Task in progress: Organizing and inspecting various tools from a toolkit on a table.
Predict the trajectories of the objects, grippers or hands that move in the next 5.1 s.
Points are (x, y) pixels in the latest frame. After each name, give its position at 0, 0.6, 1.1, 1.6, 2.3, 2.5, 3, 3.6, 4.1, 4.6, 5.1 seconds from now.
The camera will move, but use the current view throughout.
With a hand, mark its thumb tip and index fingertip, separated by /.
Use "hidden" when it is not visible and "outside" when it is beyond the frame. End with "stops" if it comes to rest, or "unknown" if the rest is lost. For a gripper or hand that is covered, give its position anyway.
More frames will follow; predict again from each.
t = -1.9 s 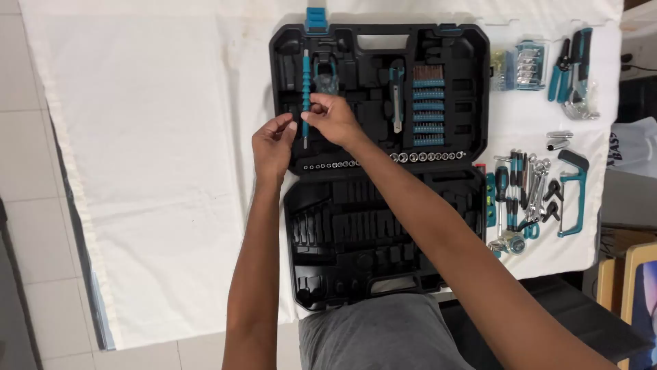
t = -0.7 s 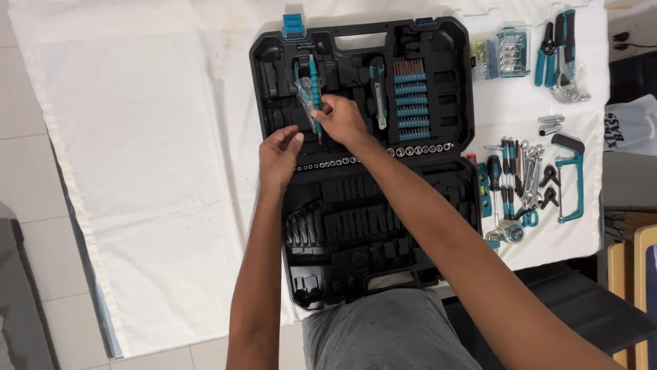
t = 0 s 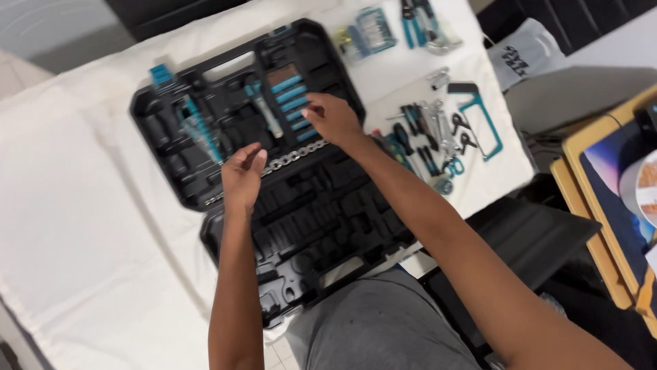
claw hammer with teal and black handle: (431, 18) (431, 18) (431, 18) (437, 13) (457, 14) (426, 34) (338, 126) (309, 185) stops
clear plastic hammer-head bag: (442, 41) (442, 41) (442, 41) (450, 39) (462, 45) (423, 79) (321, 155) (276, 191) (277, 184) (278, 188) (281, 193)
left hand: (264, 153)/(260, 145) (352, 130)/(346, 122) (365, 120)/(357, 113) (369, 118)/(360, 114) (404, 106)/(380, 91) (423, 105)/(399, 79) (292, 155)/(301, 150) (253, 174)/(261, 175) (252, 162)/(255, 159) stops
right hand: (304, 112)/(309, 95) (401, 79)/(404, 67) (434, 57)/(450, 32) (433, 60)/(446, 44) (446, 59)/(443, 56) (407, 96)/(409, 88) (348, 139)/(350, 106) (321, 189)/(323, 171) (321, 191)/(324, 175) (319, 188)/(320, 171) (307, 192)/(308, 181)

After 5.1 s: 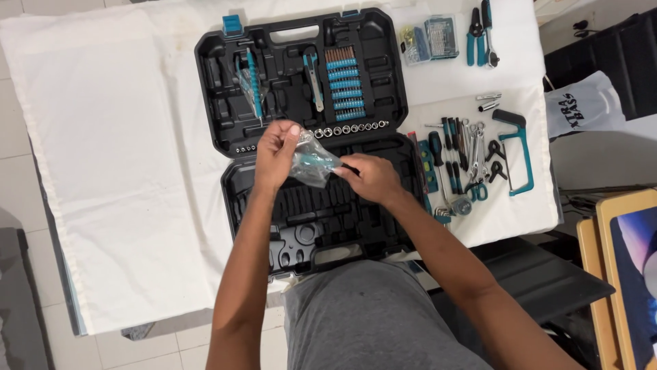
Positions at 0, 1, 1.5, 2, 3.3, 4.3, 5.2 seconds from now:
claw hammer with teal and black handle: (339, 164) (350, 153) (351, 160) (345, 153) (331, 157) (337, 130) (320, 124)
clear plastic hammer-head bag: (312, 161) (284, 156) (287, 163) (295, 143) (308, 162) (328, 176) (324, 173)
left hand: (295, 128)/(298, 131) (250, 138)/(256, 143) (251, 147)/(258, 153) (265, 123)/(266, 128) (320, 132)/(314, 138) (328, 169)/(331, 168) (318, 156)/(326, 151)
right hand: (335, 170)/(338, 162) (355, 170)/(352, 161) (365, 165)/(347, 182) (353, 170)/(356, 154) (321, 171)/(321, 124) (335, 147)/(311, 136) (333, 154)/(324, 149)

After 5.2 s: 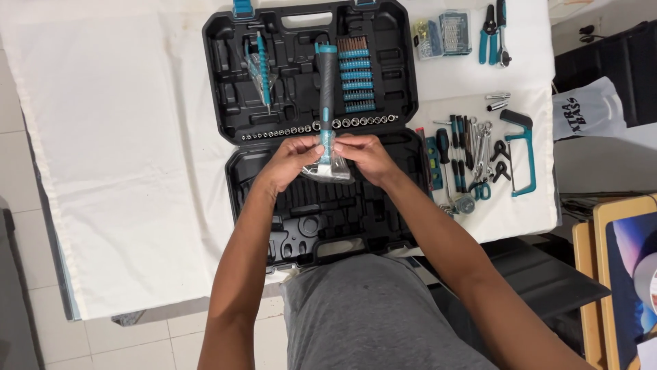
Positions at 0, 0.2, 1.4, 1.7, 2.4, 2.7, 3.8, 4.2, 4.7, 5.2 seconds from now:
claw hammer with teal and black handle: (326, 115) (318, 116) (251, 83) (232, 78) (222, 81) (219, 80) (225, 73) (229, 74) (233, 81) (231, 75)
clear plastic hammer-head bag: (328, 166) (325, 169) (253, 132) (233, 124) (226, 119) (227, 117) (239, 108) (243, 110) (248, 117) (242, 108)
left hand: (323, 148)/(331, 143) (317, 149)/(327, 148) (203, 125)/(233, 129) (199, 120)/(203, 117) (224, 124)/(202, 107) (229, 120)/(204, 101) (230, 102)/(228, 97) (236, 98)/(208, 79) (239, 100)/(196, 85) (223, 92)/(195, 80)
right hand: (338, 147)/(329, 142) (329, 143)/(322, 139) (249, 106)/(254, 103) (225, 101)/(228, 98) (219, 101)/(228, 92) (218, 104)/(230, 86) (228, 91)/(224, 85) (238, 94)/(226, 66) (240, 96)/(247, 91) (254, 76)/(244, 64)

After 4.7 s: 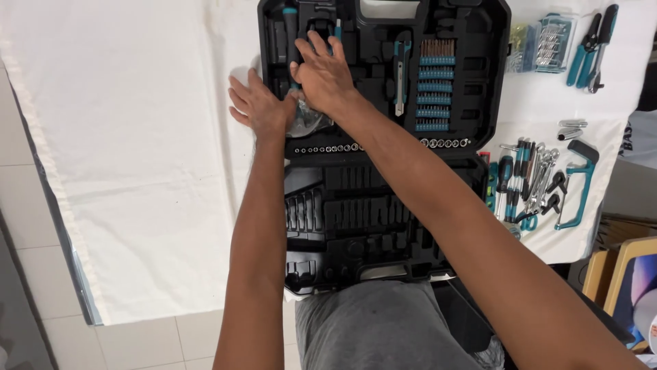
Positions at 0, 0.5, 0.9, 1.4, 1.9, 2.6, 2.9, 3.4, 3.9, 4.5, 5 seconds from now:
teal flexible screwdriver extension shaft: (338, 33) (338, 33) (338, 33) (338, 33) (338, 33) (346, 68) (349, 65) (281, 78) (275, 78) (271, 72) (272, 70)
left hand: (299, 97)/(247, 70) (286, 91)/(252, 70) (289, 110)/(288, 88) (297, 115)/(296, 112) (297, 109)/(293, 107) (312, 116)/(291, 97) (279, 97)/(266, 90) (275, 96)/(261, 91) stops
right hand: (299, 91)/(307, 84) (327, 75)/(317, 58) (317, 99)/(292, 93) (310, 97)/(311, 102) (309, 111)/(311, 111) (336, 74)/(354, 57) (344, 78)/(353, 62) (277, 88)/(285, 75) (275, 78)/(282, 79) (271, 77)/(277, 84) (273, 80)/(284, 87)

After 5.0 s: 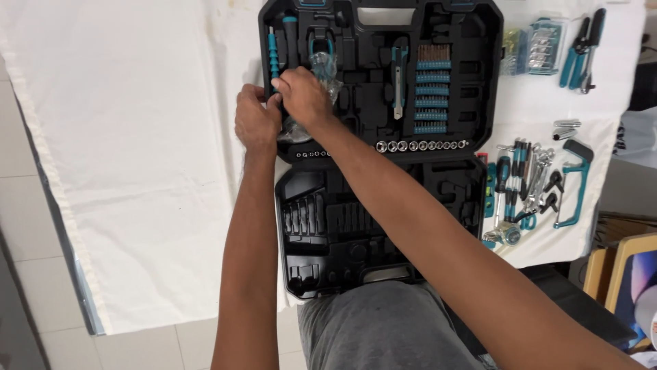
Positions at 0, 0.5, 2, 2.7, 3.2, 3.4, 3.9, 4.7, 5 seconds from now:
ratchet wrench with teal and black handle: (592, 49) (592, 49) (592, 49) (592, 49) (606, 45) (601, 45) (524, 87) (475, 107) (461, 113)
left hand: (278, 96)/(262, 94) (299, 120)/(274, 98) (503, 138)/(492, 107) (490, 128)/(472, 101) (499, 131)/(482, 102) (502, 130)/(484, 103) (519, 110)/(514, 101) (481, 130)/(474, 122) (467, 136)/(461, 127)
right hand: (275, 79)/(285, 86) (315, 135)/(311, 111) (555, 104)/(559, 94) (584, 75)/(601, 75) (592, 72)/(601, 75) (593, 77)/(590, 80) (535, 144)/(527, 136) (487, 156)/(461, 159) (472, 164)/(449, 163)

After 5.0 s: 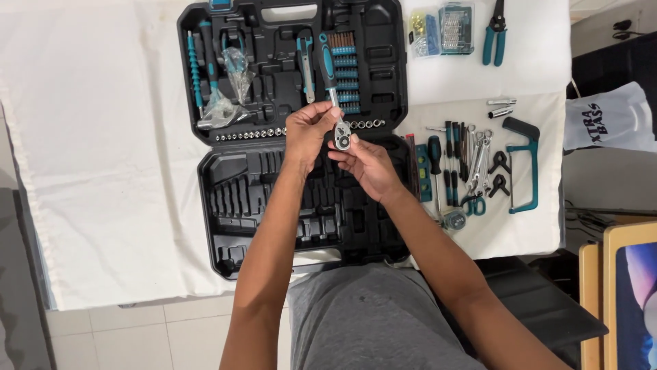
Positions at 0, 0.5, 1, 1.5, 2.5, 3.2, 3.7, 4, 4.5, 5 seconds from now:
ratchet wrench with teal and black handle: (332, 89) (308, 101) (269, 83) (265, 82) (261, 82) stops
left hand: (337, 109)/(337, 104) (308, 123)/(311, 117) (259, 111)/(264, 112) (262, 116)/(262, 111) (265, 117)/(260, 115) (263, 115)/(255, 110) (279, 119)/(267, 104) (303, 121)/(292, 104) (370, 108)/(361, 89) (384, 102)/(376, 84)
right hand: (356, 138)/(338, 139) (318, 154)/(316, 140) (275, 124)/(275, 118) (270, 118)/(272, 115) (263, 110)/(260, 78) (264, 110)/(261, 79) (306, 113)/(308, 92) (362, 103)/(367, 85) (436, 88)/(442, 76) (477, 54)/(501, 50)

